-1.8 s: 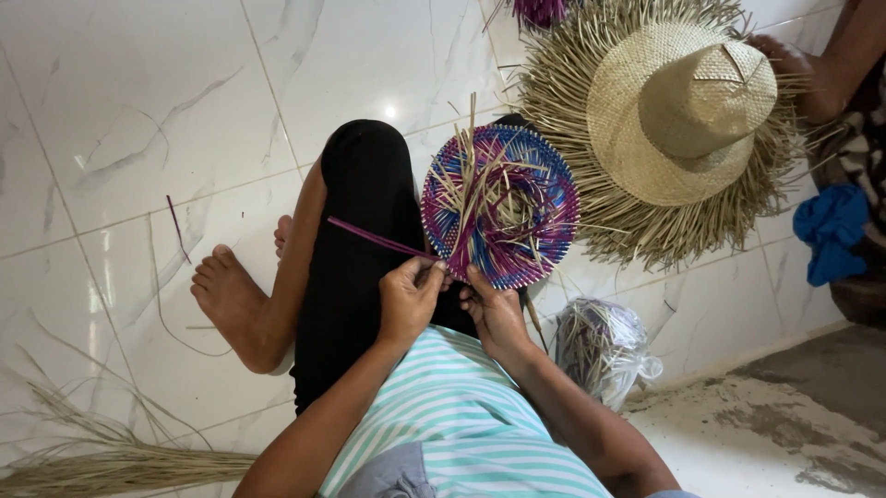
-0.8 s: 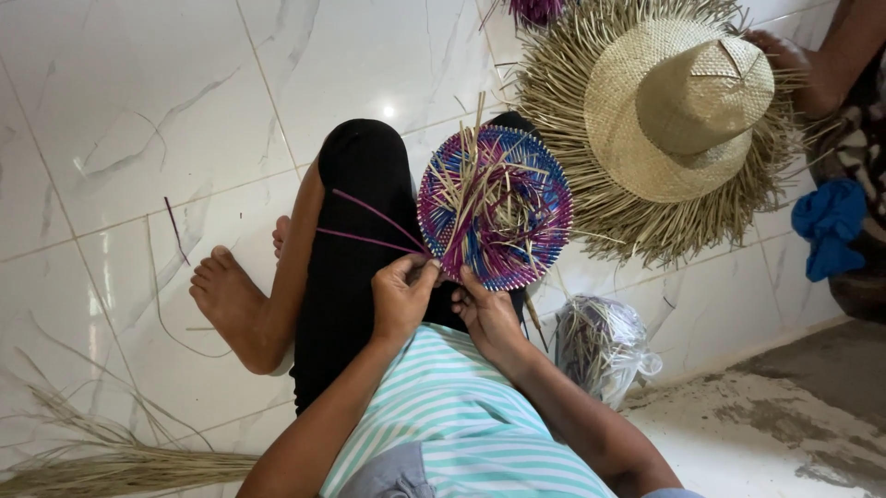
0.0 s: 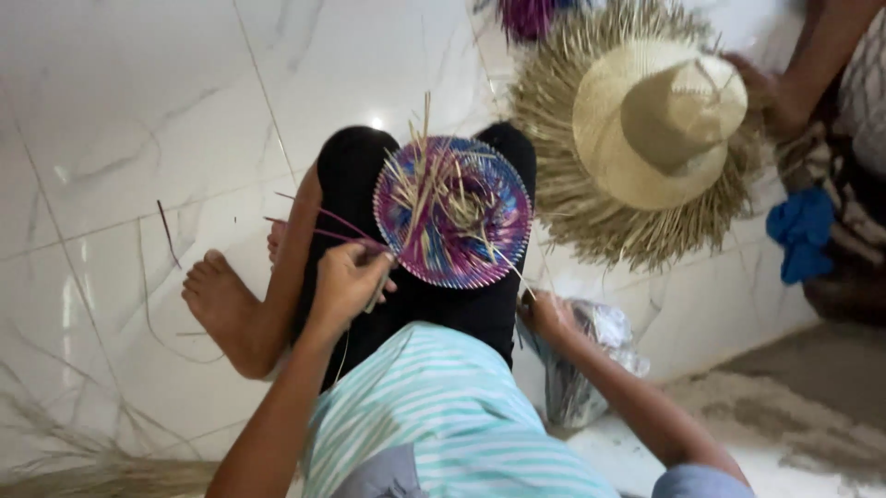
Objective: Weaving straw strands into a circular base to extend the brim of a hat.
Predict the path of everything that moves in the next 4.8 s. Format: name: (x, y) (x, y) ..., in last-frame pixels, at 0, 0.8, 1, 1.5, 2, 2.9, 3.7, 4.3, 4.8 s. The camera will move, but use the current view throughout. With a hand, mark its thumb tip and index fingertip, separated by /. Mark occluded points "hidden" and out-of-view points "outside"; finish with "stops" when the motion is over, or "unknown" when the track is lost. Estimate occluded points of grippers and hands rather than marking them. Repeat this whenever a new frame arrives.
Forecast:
purple and blue woven straw hat base: (453, 212) (410, 280) (410, 271) (417, 252) (397, 280) (390, 318) (390, 302) stops
left hand: (387, 259)/(387, 258) (326, 245)/(322, 233) (284, 251)/(202, 215) (344, 221)/(344, 208) (299, 230)/(304, 217) (322, 260)/(324, 246) (293, 226)/(293, 245) (318, 242)/(321, 244) (324, 245)/(324, 245)
right hand: (519, 313)/(526, 308) (401, 160)/(391, 120) (410, 167)/(405, 128) (497, 140)/(529, 108) (397, 205)/(402, 174) (345, 251)/(317, 206) (405, 251)/(357, 244) (403, 255)/(366, 246) (402, 257)/(365, 249)

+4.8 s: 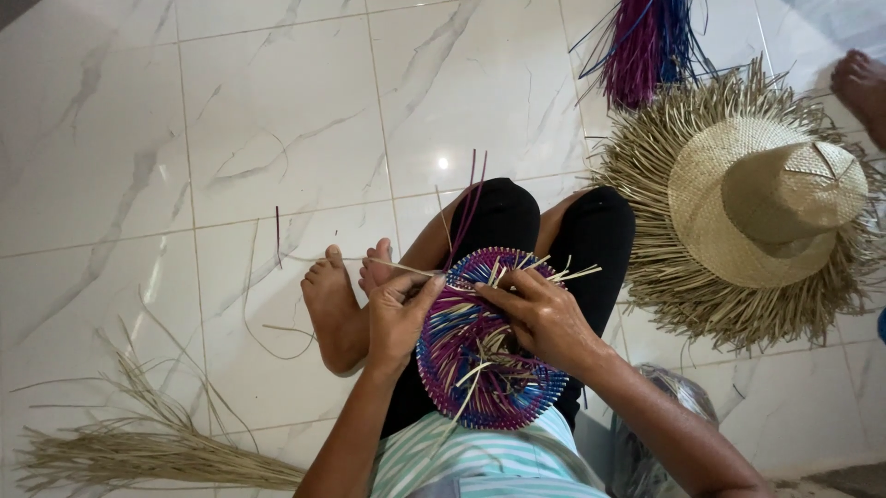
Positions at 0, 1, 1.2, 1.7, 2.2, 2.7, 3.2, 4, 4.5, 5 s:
left hand: (444, 281)/(443, 282) (444, 280)/(446, 284) (440, 275)/(443, 279) (444, 277)/(445, 284) (443, 282)/(444, 284) (435, 286)/(435, 275) (427, 291)/(436, 270) (434, 295)/(426, 284) stops
right hand: (508, 304)/(479, 290) (505, 296)/(470, 289) (503, 300)/(472, 289) (507, 310)/(474, 293) (502, 299)/(469, 291) (487, 294)/(464, 283) stops

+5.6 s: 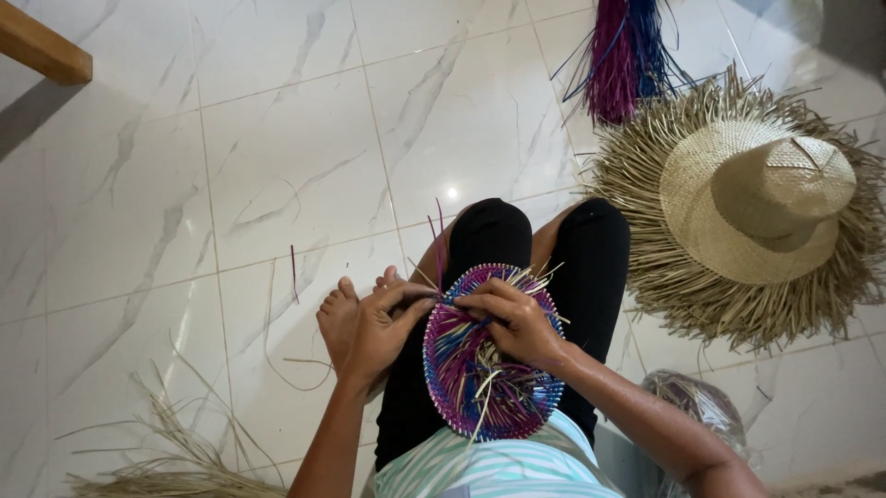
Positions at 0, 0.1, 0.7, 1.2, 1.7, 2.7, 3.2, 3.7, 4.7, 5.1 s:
left hand: (435, 304)/(438, 297) (442, 307)/(439, 301) (451, 320)/(452, 325) (445, 302)/(443, 303) (453, 305)/(451, 308) (445, 306)/(440, 302) (449, 308)/(438, 300) (439, 304)/(434, 300) stops
right hand: (474, 311)/(460, 305) (473, 312)/(458, 304) (479, 323)/(454, 307) (492, 314)/(460, 304) (509, 314)/(483, 311) (587, 326)/(564, 323) (586, 327)/(562, 327) (593, 324)/(574, 319) (504, 320)/(471, 307) (499, 322)/(465, 308)

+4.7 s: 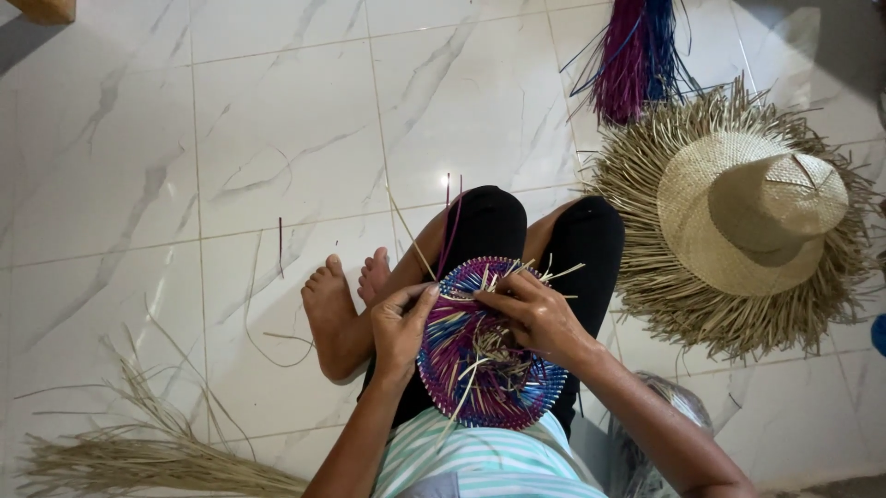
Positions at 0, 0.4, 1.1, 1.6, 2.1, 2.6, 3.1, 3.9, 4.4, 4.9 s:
left hand: (440, 288)/(441, 286) (441, 288)/(441, 285) (414, 269)/(417, 270) (449, 277)/(440, 262) (447, 270)/(438, 262) (453, 278)/(465, 253) (448, 283)/(452, 285) (433, 295)/(431, 292) (440, 292)/(444, 286) (441, 286)/(446, 279)
right hand: (509, 310)/(477, 295) (503, 312)/(471, 295) (490, 297)/(460, 292) (490, 298)/(466, 294) (492, 298)/(469, 292) (486, 294)/(469, 292) (484, 305)/(473, 294) (485, 304)/(473, 293) (483, 297)/(474, 287) (481, 295)/(472, 286)

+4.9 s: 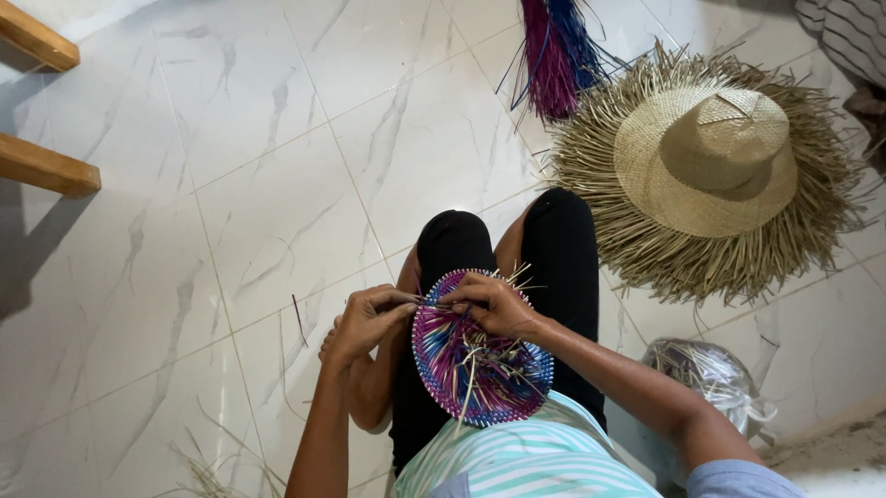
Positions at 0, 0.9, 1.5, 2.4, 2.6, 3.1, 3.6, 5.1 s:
left hand: (415, 310)/(418, 303) (433, 299)/(423, 297) (430, 303)/(432, 308) (429, 301)/(417, 304) (425, 306)/(418, 306) (433, 306)/(426, 309) (425, 309)/(417, 307) (424, 311)/(416, 308)
right hand: (453, 309)/(443, 303) (466, 313)/(442, 304) (469, 311)/(444, 297) (451, 304)/(436, 302) (447, 309)/(441, 309) (467, 313)/(460, 310) (533, 315)/(524, 313) (541, 326)/(538, 327)

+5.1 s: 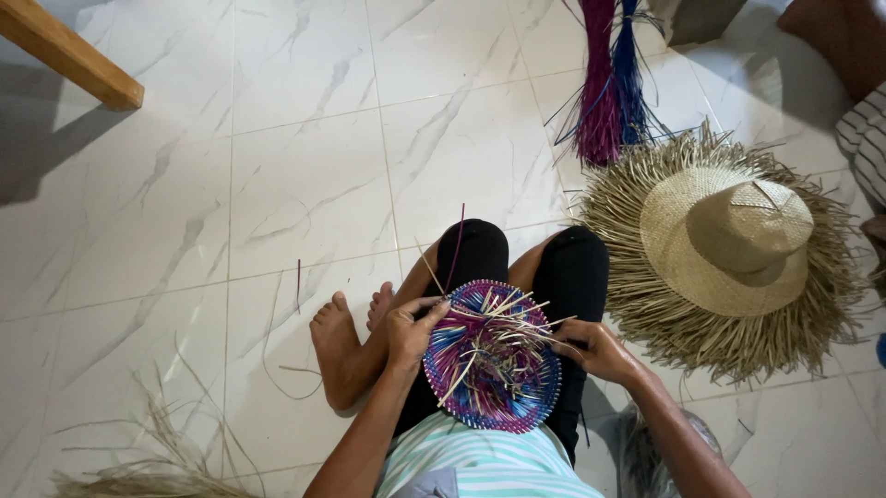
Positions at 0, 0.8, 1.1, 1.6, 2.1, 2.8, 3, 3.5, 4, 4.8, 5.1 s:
purple and blue woven straw hat base: (493, 357) (502, 349) (501, 342) (504, 343) (511, 348) (517, 316) (523, 334) (537, 355) (541, 360) (520, 330) (516, 335)
left hand: (452, 307)/(444, 303) (459, 305)/(453, 296) (445, 299)/(438, 291) (448, 296)/(442, 294) (458, 294)/(452, 291) (479, 256)/(477, 251) (517, 265)/(515, 260) (548, 289)/(549, 285) (553, 293)/(549, 288) (479, 279)/(482, 278) (464, 281)/(464, 283)
right hand: (555, 349)/(551, 350) (530, 328)/(520, 314) (569, 302)/(564, 284) (442, 277)/(449, 271) (467, 272)/(472, 272) (554, 270)/(556, 264) (575, 305)/(582, 324) (553, 269)/(552, 260) (530, 267)/(535, 268) (568, 294)/(570, 298) (559, 277)/(558, 280)

